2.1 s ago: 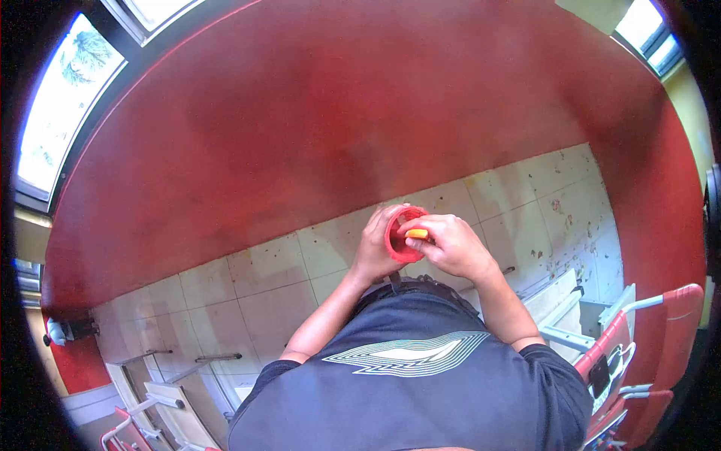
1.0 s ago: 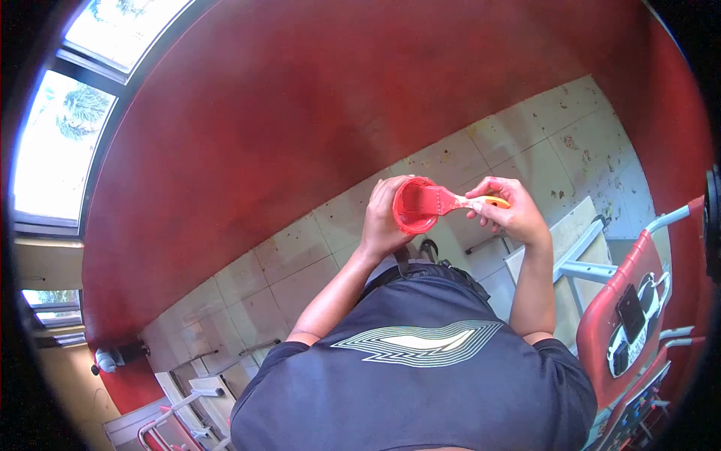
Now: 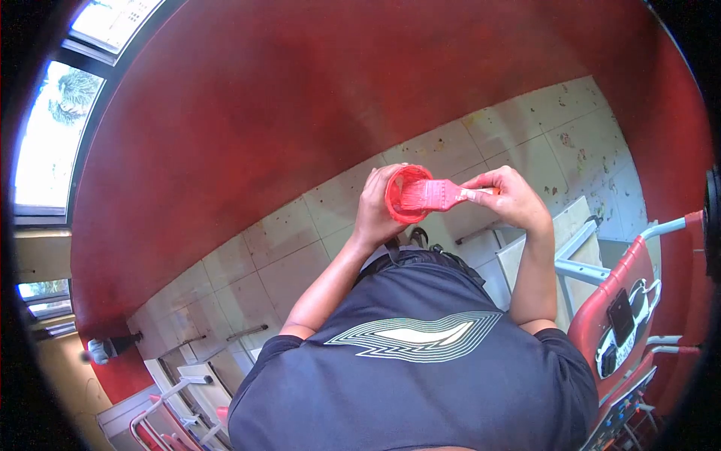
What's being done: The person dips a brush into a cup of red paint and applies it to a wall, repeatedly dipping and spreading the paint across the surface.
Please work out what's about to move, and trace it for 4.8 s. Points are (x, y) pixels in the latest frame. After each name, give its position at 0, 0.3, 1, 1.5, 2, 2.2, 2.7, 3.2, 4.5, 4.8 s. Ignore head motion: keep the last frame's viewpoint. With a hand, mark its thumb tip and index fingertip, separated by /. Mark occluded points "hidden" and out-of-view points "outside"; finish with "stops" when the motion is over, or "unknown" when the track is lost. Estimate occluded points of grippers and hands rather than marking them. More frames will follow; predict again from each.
red paint cup: (408, 194) (405, 185) (278, 146) (276, 165) (288, 173) (295, 178) (325, 166) (345, 158) (341, 163) (334, 170)
paintbrush with orange handle: (448, 195) (447, 187) (357, 98) (422, 84) (353, 123) (437, 90) (366, 122) (457, 69) (452, 63) (419, 77)
left hand: (424, 210)/(408, 168) (424, 202)/(404, 159) (297, 152)/(273, 129) (292, 178)/(280, 154) (298, 192)/(288, 157) (304, 199)/(299, 164) (331, 187)/(329, 154) (357, 167)/(345, 151) (347, 180)/(346, 154) (341, 192)/(339, 157)
right hand: (469, 199)/(468, 191) (466, 193)/(465, 185) (370, 107)/(368, 98) (416, 93)/(421, 91) (357, 139)/(354, 126) (430, 90)/(435, 88) (369, 134)/(366, 123) (459, 79)/(463, 78) (454, 68)/(455, 68) (417, 87)/(423, 87)

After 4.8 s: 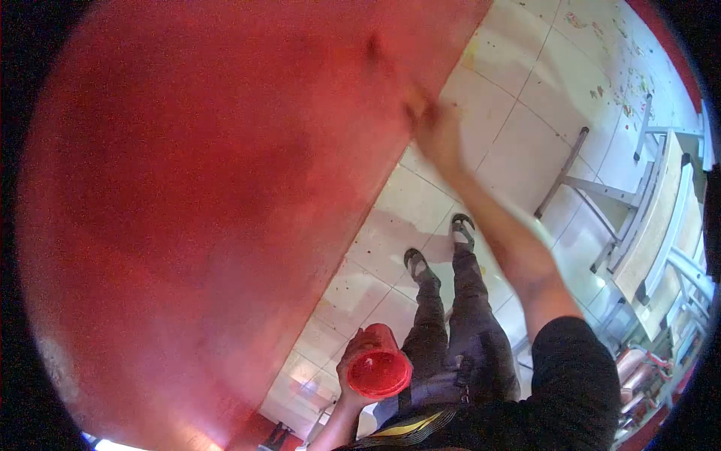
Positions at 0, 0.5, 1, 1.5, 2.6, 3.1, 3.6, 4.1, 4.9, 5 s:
red paint cup: (379, 366) (382, 356) (377, 351) (375, 358) (375, 356) (375, 358) hidden hidden (395, 322) (399, 323)
paintbrush with orange handle: (397, 79) (425, 91) (338, 259) (441, 78) (336, 253) (452, 89) (357, 225) (390, 155) (458, 16) (512, 7)
left hand: (406, 386)/(371, 345) (402, 371)/(381, 339) (395, 371)/(375, 336) (396, 378)/(374, 343) (402, 375)/(371, 341) (402, 377)/(364, 335) unknown
right hand: (408, 104)/(416, 91) (438, 94)/(428, 83) (347, 263)/(346, 259) (439, 97)/(434, 103) (348, 261)/(347, 256) (446, 85)/(445, 85) (366, 229)/(361, 226) outside (482, 27)/(470, 20) outside

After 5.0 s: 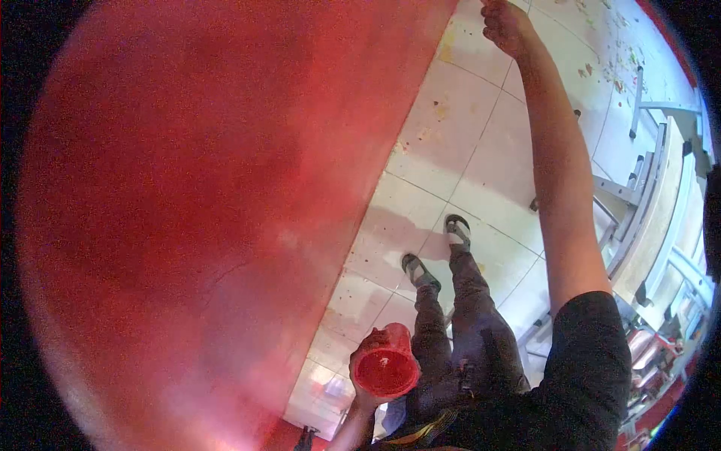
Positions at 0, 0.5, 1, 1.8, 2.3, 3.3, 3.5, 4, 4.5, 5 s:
red paint cup: (386, 365) (401, 361) (409, 368) (410, 371) (413, 362) (402, 359) (395, 368) (385, 371) (375, 388) (360, 409)
paintbrush with orange handle: (487, 2) (370, 133) (373, 102) (378, 90) (376, 101) (375, 117) (328, 246) (424, 105) (341, 261) (325, 243)
left hand: (421, 387)/(373, 341) (434, 381)/(387, 337) (438, 392)/(392, 342) (438, 391)/(396, 347) (443, 382)/(404, 339) (426, 374)/(397, 338) (414, 381)/(390, 348) (404, 387)/(381, 356) (397, 403)/(373, 372) (377, 422)/(355, 397)
right hand: outside (400, 142)/(390, 141) (394, 118)/(391, 115) (393, 105)/(385, 107) (460, 2)/(461, 7) (390, 134)/(384, 127) (343, 261)/(340, 253) (423, 125)/(416, 126) (353, 271)/(351, 262) (335, 258)/(330, 248)

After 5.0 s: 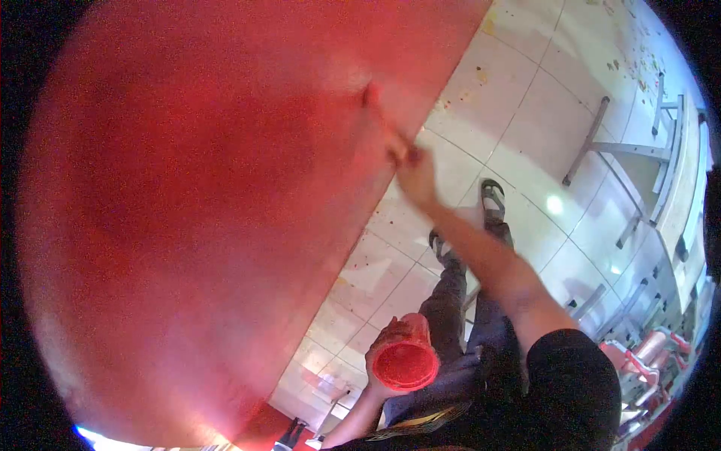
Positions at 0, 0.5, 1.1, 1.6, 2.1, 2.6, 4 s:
red paint cup: (407, 359) (378, 372) (370, 372) (365, 380) (361, 383) (361, 388) (420, 360)
paintbrush with orange handle: (385, 122) (401, 117) (347, 244) (450, 40) (362, 175) (370, 122) outside
left hand: (430, 380)/(402, 338) (403, 390)/(377, 354) (392, 391)/(366, 351) (388, 396)/(364, 360) (385, 400)/(362, 367) (383, 404)/(361, 370) (451, 381)/(407, 330)
right hand: (395, 141)/(390, 132) (420, 125)/(412, 118) (368, 245)/(366, 238) (453, 59)/(455, 62) (377, 181)/(373, 176) (379, 133)/(380, 131) outside

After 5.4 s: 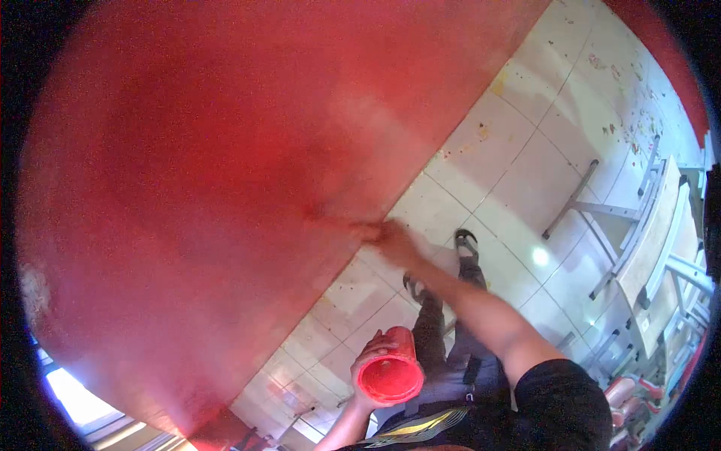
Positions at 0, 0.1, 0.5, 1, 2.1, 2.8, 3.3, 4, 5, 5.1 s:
red paint cup: (390, 372) (378, 380) (330, 396) (320, 397) (292, 429) hidden hidden outside outside outside
paintbrush with orange handle: (349, 225) (399, 170) (352, 224) (438, 151) outside hidden hidden hidden outside outside
left hand: (410, 396)/(385, 353) (396, 401)/(373, 361) (351, 409)/(323, 379) (344, 412)/(311, 380) (327, 439)/(258, 413) unknown
right hand: (361, 240)/(358, 232) (414, 176)/(403, 171) (353, 242)/(356, 234) (436, 168)/(432, 162) outside unknown

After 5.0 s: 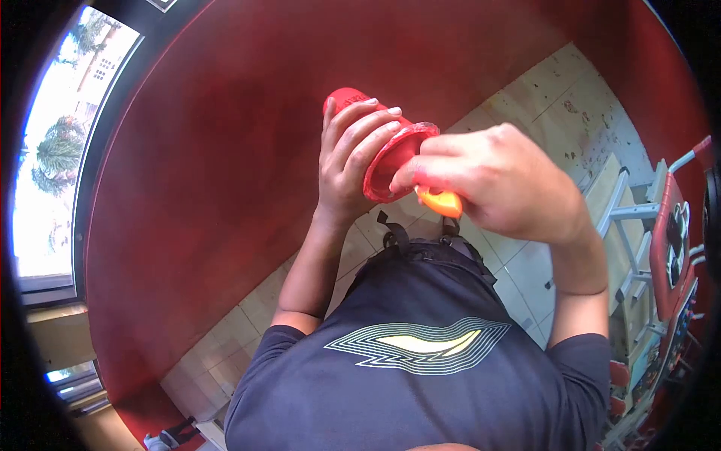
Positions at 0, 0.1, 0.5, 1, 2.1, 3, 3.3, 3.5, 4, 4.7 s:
red paint cup: (383, 144) (382, 149) (386, 150) (411, 163) (413, 169) (383, 191) (366, 210) (367, 208) (376, 199) (326, 229)
paintbrush with orange handle: (434, 196) (433, 196) (459, 127) (463, 154) (410, 113) (384, 136) (486, 63) (466, 66) (466, 72) (457, 73)
left hand: (417, 164)/(398, 126) (418, 170)/(397, 130) (415, 166)/(374, 112) (436, 183)/(408, 134) (447, 177)/(404, 158) (415, 200)/(375, 179) (393, 217)/(359, 195) (400, 215)/(359, 195) (409, 206)/(364, 184) (357, 235)/(320, 212)
right hand: (440, 193)/(415, 185) (447, 195)/(430, 186) (508, 103)/(486, 106) (479, 140)/(471, 136) (417, 107)/(408, 111) (394, 129)/(392, 129) (498, 61)/(486, 59) (483, 70)/(465, 65) (468, 72)/(460, 69) (464, 74)/(456, 70)

